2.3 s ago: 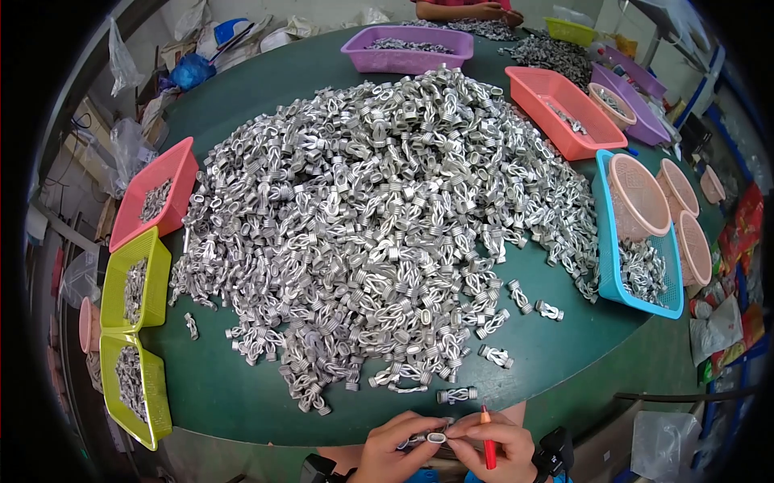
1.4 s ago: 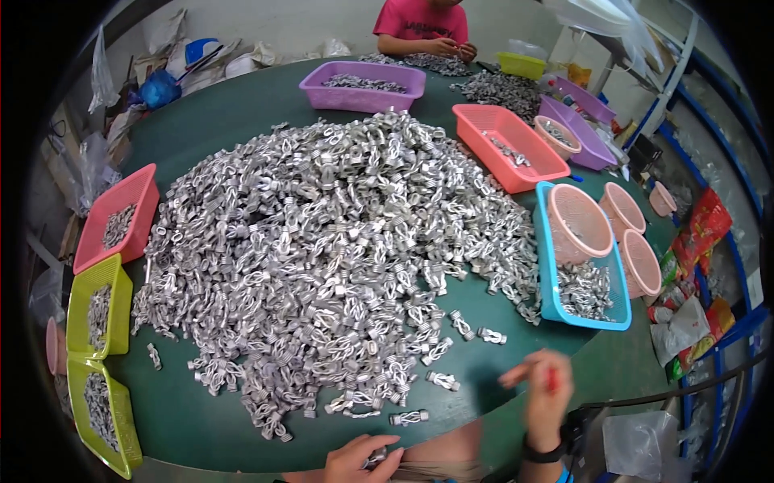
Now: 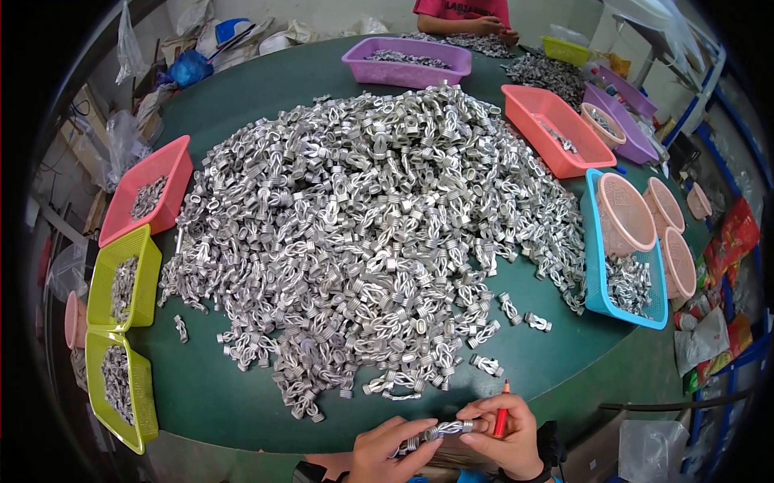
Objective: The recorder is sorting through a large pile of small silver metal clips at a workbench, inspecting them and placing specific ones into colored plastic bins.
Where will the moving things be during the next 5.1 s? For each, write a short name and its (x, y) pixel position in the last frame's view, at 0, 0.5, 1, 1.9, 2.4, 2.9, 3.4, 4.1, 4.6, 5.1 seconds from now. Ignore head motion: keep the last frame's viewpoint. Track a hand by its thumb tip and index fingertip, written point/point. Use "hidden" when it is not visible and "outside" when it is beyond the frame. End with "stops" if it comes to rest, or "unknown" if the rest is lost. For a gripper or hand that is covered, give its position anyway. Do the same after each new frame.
red pencil: (502, 413) (512, 425) (502, 407) (512, 409) (501, 406) (495, 406) (507, 412) (499, 438) (497, 387) (496, 410)
silver metal clip: (408, 446) (410, 444) (410, 449) (414, 443) (410, 447) (413, 452) (410, 441) (419, 460) (391, 443) (399, 435)
silver metal clip: (450, 427) (455, 431) (451, 427) (458, 430) (455, 431) (453, 431) (455, 424) (435, 455) hidden hidden
silver metal clip: hidden hidden hidden hidden hidden hidden hidden hidden (464, 378) (452, 425)
left hand: (438, 443)/(432, 424) (440, 439)/(437, 421) (436, 441)/(430, 425) (443, 443)/(440, 422) (441, 443)/(436, 426) (448, 447)/(442, 428) (441, 438)/(435, 421) (417, 422)/(447, 428) (418, 438)/(422, 440) (427, 424)/(434, 411)
right hand: (466, 439)/(479, 406) (468, 444)/(490, 418) (470, 435)/(481, 406) (478, 441)/(494, 407) (473, 433)/(482, 404) (466, 429)/(476, 404) (467, 433)/(482, 411) (458, 459)/(472, 439) (465, 396)/(478, 388) (477, 430)/(477, 417)

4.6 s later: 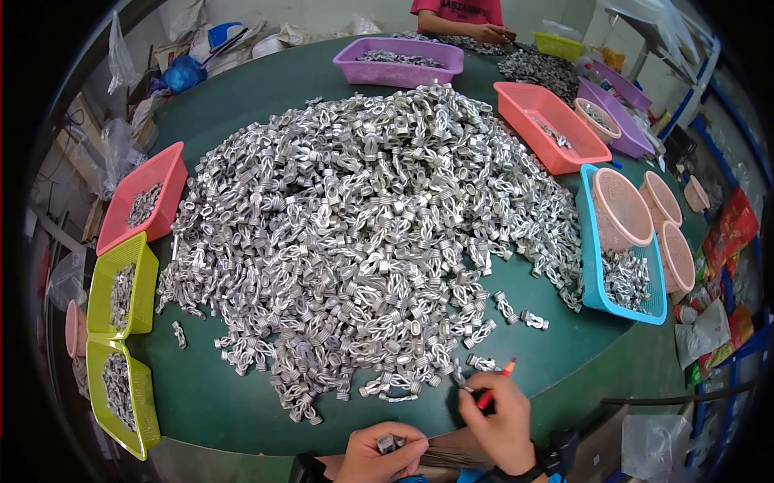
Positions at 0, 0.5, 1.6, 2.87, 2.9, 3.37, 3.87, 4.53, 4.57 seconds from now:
red pencil: (495, 386) (494, 410) (490, 408) (508, 410) (508, 410) (506, 408) (487, 408) (500, 419) (503, 416)
silver metal clip: (388, 444) (397, 436) (398, 437) (405, 444) (405, 444) (404, 445) (413, 451) (421, 440) (418, 439)
silver metal clip: (461, 378) (449, 425) (446, 426) (458, 426) (458, 426) (453, 423) (448, 425) (460, 428) (463, 426)
left hand: (415, 439)/(420, 441) (424, 424)/(432, 412) (428, 427)/(432, 416) (438, 440)/(431, 420) (438, 440)/(431, 419) (435, 438)/(429, 418) (442, 440)/(439, 421) (440, 430)/(441, 418) (439, 429)/(441, 419)
right hand: (462, 396)/(475, 388) (475, 431)/(474, 417) (475, 414)/(471, 409) (472, 435)/(482, 414) (471, 436)/(483, 414) (470, 435)/(481, 412) (461, 426)/(465, 410) (461, 435)/(471, 422) (463, 434)/(474, 419)

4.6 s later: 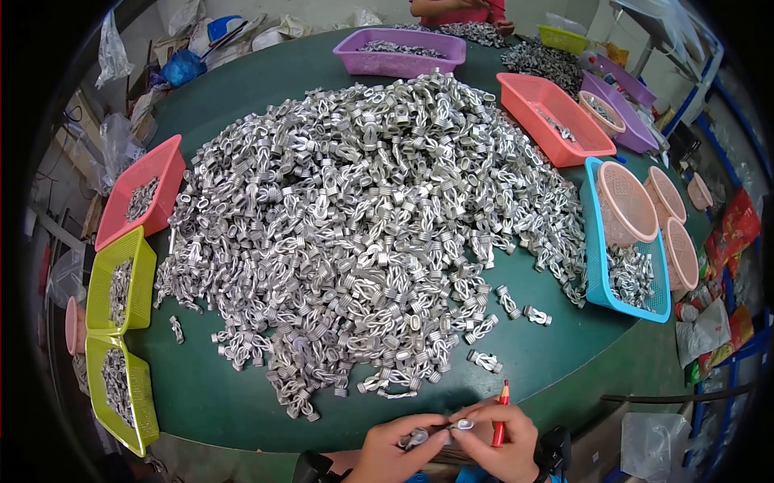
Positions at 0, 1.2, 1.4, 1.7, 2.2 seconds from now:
red pencil: (501, 415) (495, 406) (487, 412) (489, 409) (441, 398)
left hand: (435, 428)/(438, 417) (214, 403)/(208, 391) (395, 412)/(384, 388) (420, 408)/(415, 384) (369, 414)/(358, 400)
right hand: (460, 434)/(471, 419) (473, 407)/(464, 399) (469, 413)/(459, 407) (464, 415)/(459, 405) (415, 412)/(424, 393)

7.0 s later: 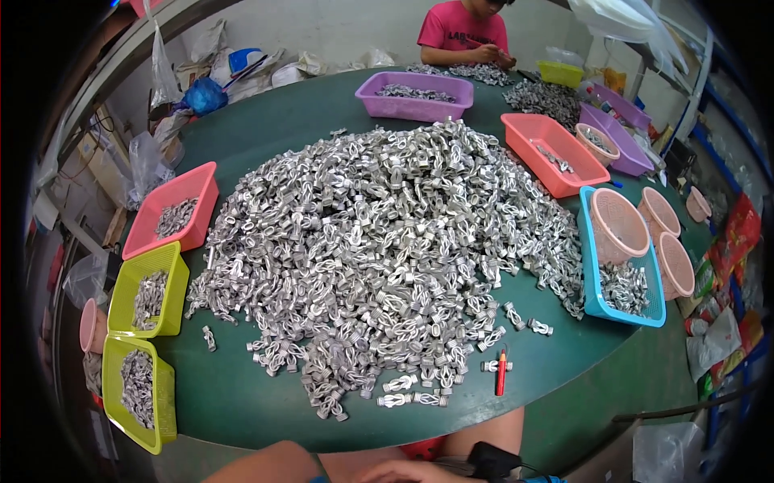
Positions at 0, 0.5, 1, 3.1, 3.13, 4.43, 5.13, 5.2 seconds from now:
red pencil: (501, 373) (505, 367) (511, 397) (474, 417) (474, 417) (482, 420) (481, 411) (476, 415)
silver metal clip: (429, 398) (429, 398) (428, 420) (433, 429) (433, 429) (445, 429) stops
right hand: outside/(364, 480) (503, 373)/(512, 363) (499, 409)/(493, 387) (451, 440)/(454, 410) (451, 439)/(455, 410) (456, 443)/(466, 415) (462, 437)/(470, 405) (460, 440)/(467, 407)

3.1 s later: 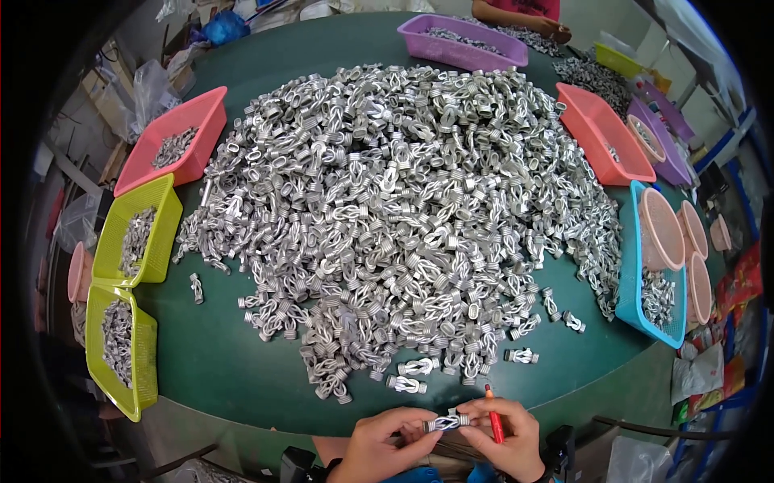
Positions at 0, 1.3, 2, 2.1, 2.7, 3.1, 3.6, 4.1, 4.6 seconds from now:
red pencil: (495, 417) (508, 424) (507, 413) (501, 417) (684, 351) (623, 388) (519, 406) (513, 400) (498, 403)
silver metal clip: (446, 423) (460, 426) (460, 429) (460, 430) (658, 332) hidden hidden hidden hidden
silver metal clip: hidden hidden hidden hidden hidden hidden (462, 417) (467, 416) (477, 429)
left hand: (439, 435)/(432, 417) (445, 433)/(445, 413) (445, 438)/(442, 419) (446, 439)/(443, 420) (470, 406)/(464, 389) (465, 393)/(457, 382) (442, 423)/(444, 402) (457, 427)/(457, 403) (488, 439)/(496, 422)
right hand: (463, 434)/(473, 404) (470, 442)/(490, 416) (478, 437)/(494, 403) (475, 440)/(489, 405) (664, 340)/(681, 327) (615, 369)/(606, 360) (476, 432)/(489, 402) (481, 420)/(486, 396) (476, 427)/(475, 401)

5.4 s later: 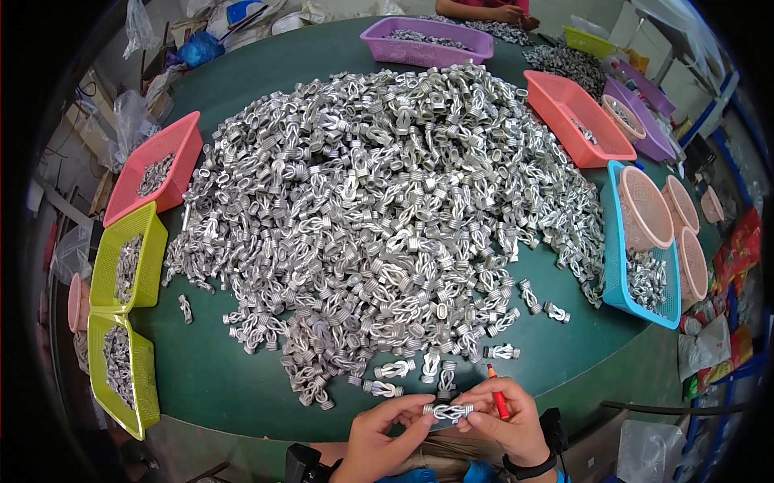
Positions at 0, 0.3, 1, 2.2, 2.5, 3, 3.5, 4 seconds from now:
red pencil: (498, 395) (499, 396) (504, 393) (518, 387) (510, 388) (512, 391) (489, 401) (504, 399)
silver metal clip: (446, 379) (446, 379) (446, 379) (446, 379) (446, 379) (450, 385) (453, 423) (453, 422)
left hand: (429, 419)/(428, 395) (440, 423)/(433, 397) (436, 427)/(436, 405) (237, 313)/(224, 295) (435, 408)/(422, 387) (436, 405)/(430, 390) (459, 437)/(450, 423) (443, 434)/(431, 420)
right hand: (475, 416)/(478, 390) (473, 419)/(478, 393) (479, 413)/(482, 390) (494, 394)/(492, 381) (487, 396)/(486, 385) (488, 397)/(487, 389) (460, 422)/(463, 394) (471, 426)/(479, 394)

